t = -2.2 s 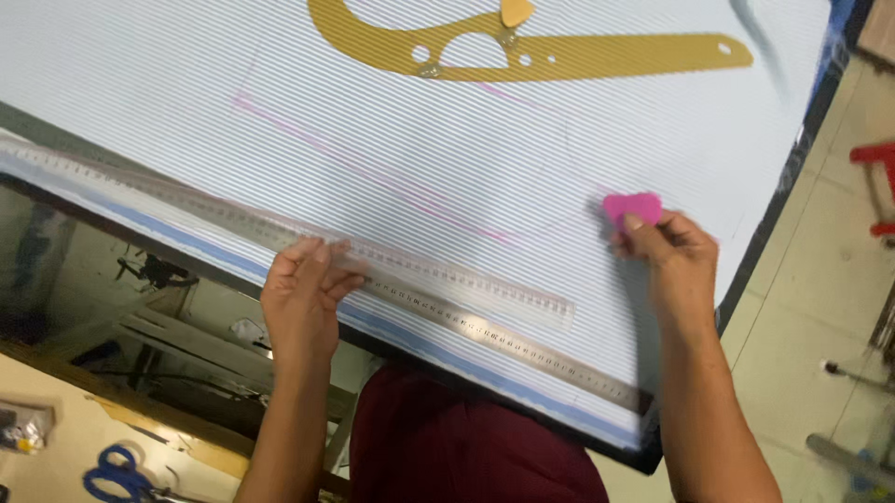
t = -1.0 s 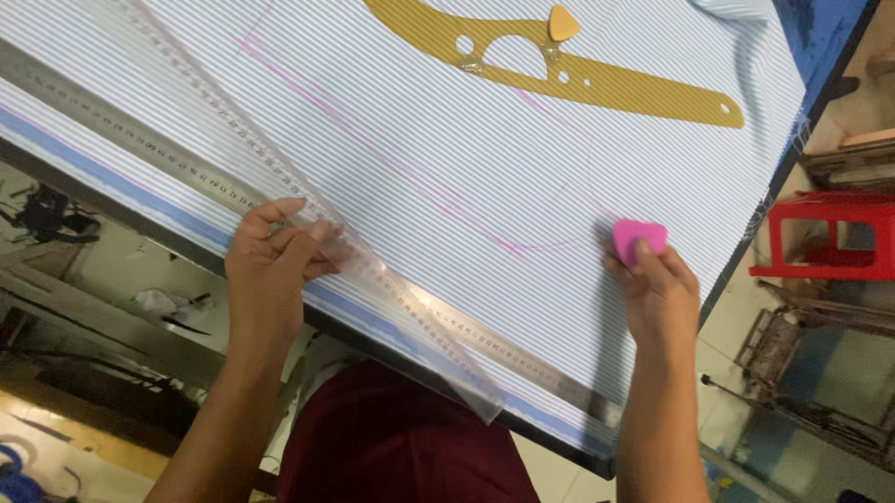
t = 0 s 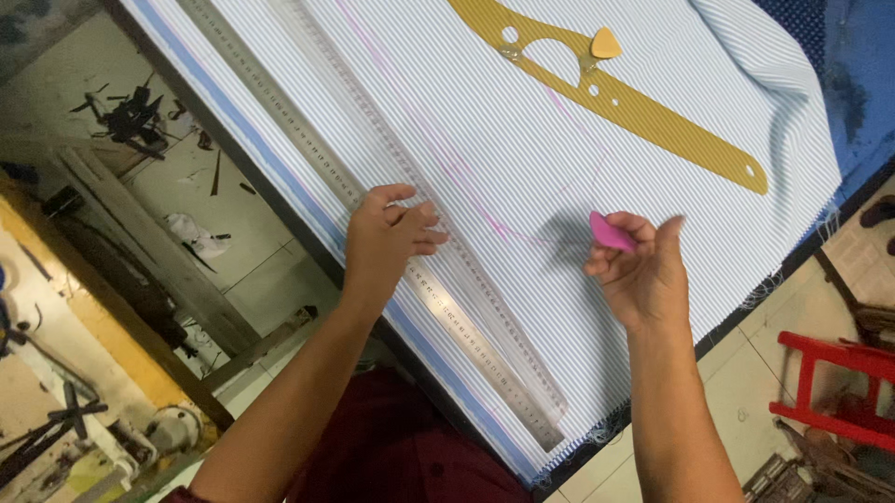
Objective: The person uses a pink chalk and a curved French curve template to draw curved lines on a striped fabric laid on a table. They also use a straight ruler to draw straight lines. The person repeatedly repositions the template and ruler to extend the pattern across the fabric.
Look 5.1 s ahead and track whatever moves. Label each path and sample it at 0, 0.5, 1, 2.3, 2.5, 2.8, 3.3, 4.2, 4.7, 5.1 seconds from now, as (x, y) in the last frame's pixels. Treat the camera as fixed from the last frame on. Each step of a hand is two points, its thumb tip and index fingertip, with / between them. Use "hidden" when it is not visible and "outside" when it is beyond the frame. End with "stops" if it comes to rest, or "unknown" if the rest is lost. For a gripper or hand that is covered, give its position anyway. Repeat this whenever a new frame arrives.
pink tailor's chalk: (610, 233) (506, 146) (483, 144) (485, 144) (484, 144) (484, 145) (500, 175) (509, 195) stops
clear plastic ruler: (413, 196) (462, 188) (462, 187) (470, 195) (471, 196) (473, 197) (474, 197) (479, 211) stops
left hand: (428, 204)/(412, 194) (465, 187)/(447, 177) (468, 190)/(450, 180) (473, 195)/(455, 184) (477, 192)/(455, 186) (477, 193)/(454, 188) (473, 196)/(452, 185) (478, 207)/(458, 197) stops
right hand: (684, 220)/(611, 220) (507, 149)/(520, 160) (488, 146)/(497, 155) (487, 148)/(495, 156) (482, 149)/(504, 160) (481, 151)/(503, 159) (505, 184)/(515, 184) (515, 204)/(524, 204) (516, 205)/(523, 203) (507, 206)/(517, 205)

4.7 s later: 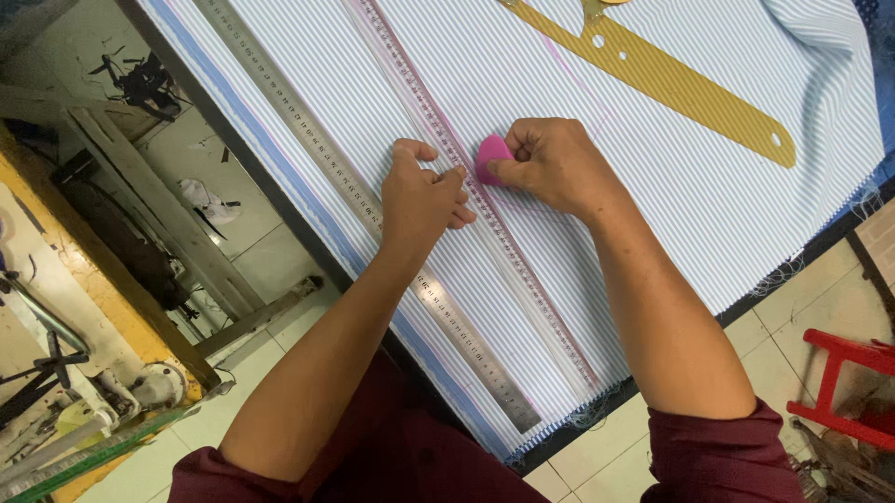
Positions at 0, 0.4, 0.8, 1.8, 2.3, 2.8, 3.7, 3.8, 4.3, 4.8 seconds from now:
pink tailor's chalk: (492, 159) (488, 158) (494, 165) (491, 162) (493, 167) (493, 168) (586, 93) (553, 130) (469, 148) (598, 112)
clear plastic ruler: (457, 176) (455, 178) (456, 179) (455, 182) (458, 192) (454, 195) (438, 206) (437, 207) (425, 209) (443, 203)
left hand: (456, 172)/(435, 160) (452, 174)/(433, 163) (452, 176)/(433, 165) (461, 183)/(436, 176) (466, 195)/(445, 191) (467, 196)/(444, 194) (454, 210)/(429, 203) (452, 208)/(429, 201) (433, 212)/(412, 204) (454, 204)/(428, 196)
right hand: (500, 170)/(509, 169) (491, 172)/(502, 171) (504, 177)/(509, 174) (494, 175)/(505, 168) (500, 175)/(507, 170) (501, 175)/(504, 172) (586, 84)/(590, 92) (549, 117)/(559, 125) (467, 137)/(474, 142) (601, 101)/(604, 110)

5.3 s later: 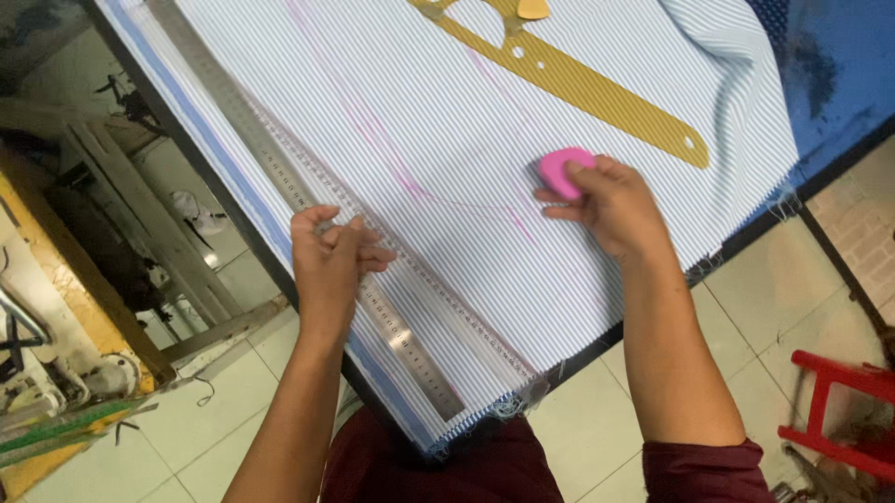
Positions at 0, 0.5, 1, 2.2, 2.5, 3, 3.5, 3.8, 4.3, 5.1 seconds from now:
pink tailor's chalk: (565, 172) (619, 244) (339, 299) (416, 298) (388, 278) (392, 270) (438, 256) (369, 215) (386, 217) (386, 217)
clear plastic ruler: (357, 228) (342, 147) (243, 98) (447, 87) (422, 66) (404, 45) (334, 147) (317, 128) stops
yellow French curve template: (509, 42) (509, 42) (509, 42) (509, 42) (509, 42) (509, 42) (509, 42) (512, 43) (536, 28) (536, 28)
left hand: (354, 221)/(338, 212) (340, 168)/(328, 147) (216, 113)/(208, 84) (413, 172)/(445, 122) (411, 143)/(453, 91) (375, 57)/(393, 5) outside (416, 9)/(445, 9) (446, 46)/(478, 9) (445, 28)/outside
right hand: (564, 162)/(565, 172) (625, 232)/(621, 246) (329, 298)/(327, 310) (416, 292)/(414, 291) (383, 270)/(379, 271) (384, 258)/(382, 260) (428, 247)/(433, 251) (356, 189)/(374, 200) (421, 117)/(460, 94) (614, 129)/(629, 121)

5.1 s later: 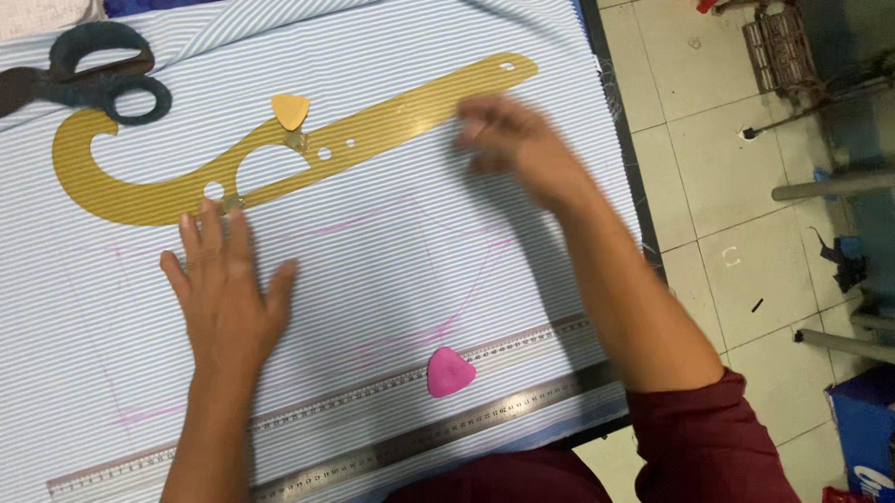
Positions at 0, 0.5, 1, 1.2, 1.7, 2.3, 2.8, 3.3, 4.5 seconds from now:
pink tailor's chalk: (449, 372) (449, 372) (448, 372) (450, 372) (417, 424) (425, 387) (434, 380) (431, 382) (434, 387)
yellow French curve template: (308, 155) (308, 155) (308, 155) (308, 155) (307, 149) (289, 123) (290, 120) (297, 133) (294, 141)
left hand: (291, 259)/(236, 212) (244, 333)/(244, 338) (375, 418)/(367, 392) (374, 414)/(354, 377) (288, 150)/(296, 128) (291, 140)/(252, 91) (285, 184)/(237, 143) (292, 191)/(254, 175) (301, 180)/(241, 113)
right hand: (468, 139)/(455, 112) (372, 415)/(371, 413) (442, 400)/(458, 348) (441, 402)/(457, 352) (418, 420)/(412, 402) (434, 380)/(423, 365) (442, 371)/(431, 353) (432, 377)/(433, 362) (388, 318)/(389, 301)

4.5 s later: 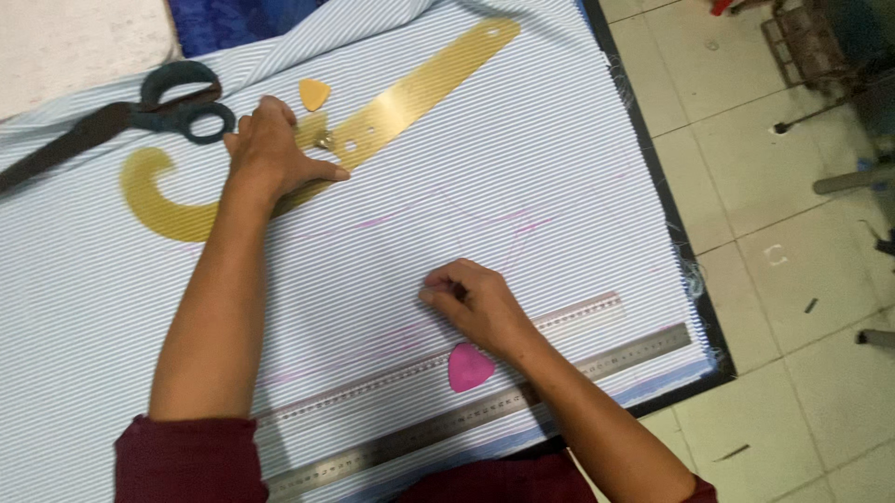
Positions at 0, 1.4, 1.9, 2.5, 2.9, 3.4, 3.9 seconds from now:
yellow French curve template: (337, 148) (685, 110) (660, 91) (669, 90) (700, 145) (695, 153) (691, 149)
left hand: (344, 181)/(293, 127) (518, 199)/(524, 194) (516, 204)/(521, 200) (514, 202)/(518, 202) (509, 193)/(512, 177) (514, 203)/(510, 189) (514, 206)/(510, 191)
right hand: (425, 296)/(425, 282) (653, 144)/(658, 147) (639, 129)/(660, 124) (651, 125)/(665, 119) (657, 171)/(679, 175) (649, 181)/(670, 188) (644, 176)/(681, 190)

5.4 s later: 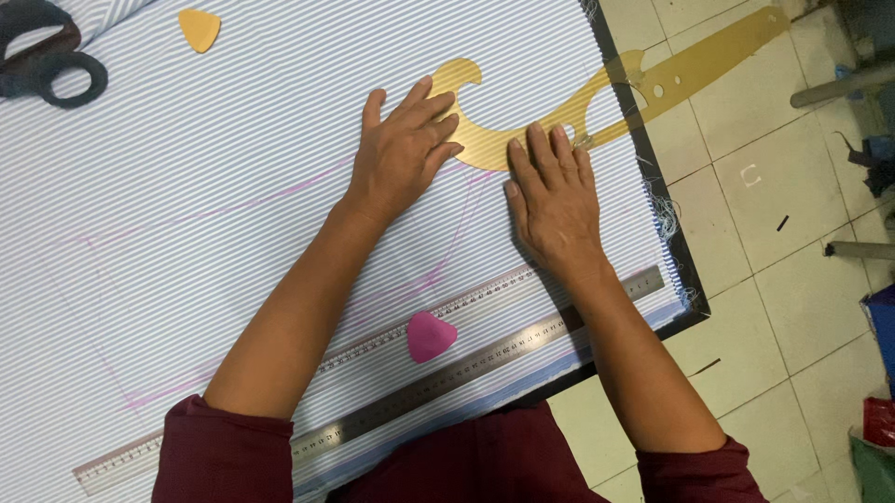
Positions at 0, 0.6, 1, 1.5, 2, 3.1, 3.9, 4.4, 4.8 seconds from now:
yellow French curve template: (640, 92) (643, 132) (644, 131) (633, 167) (633, 186) (615, 220) stops
left hand: (458, 149)/(457, 123) (450, 137)/(456, 116) (451, 138)/(457, 115) (452, 183)/(444, 144) (445, 174)/(447, 158) (469, 187)/(456, 161) (466, 205)/(465, 188) (469, 204)/(464, 188) (472, 200)/(464, 186)
right hand: (509, 183)/(513, 143) (496, 199)/(501, 164) (498, 198)/(500, 163) (481, 234)/(482, 198) (480, 233)/(482, 198) (467, 235)/(475, 199) stops

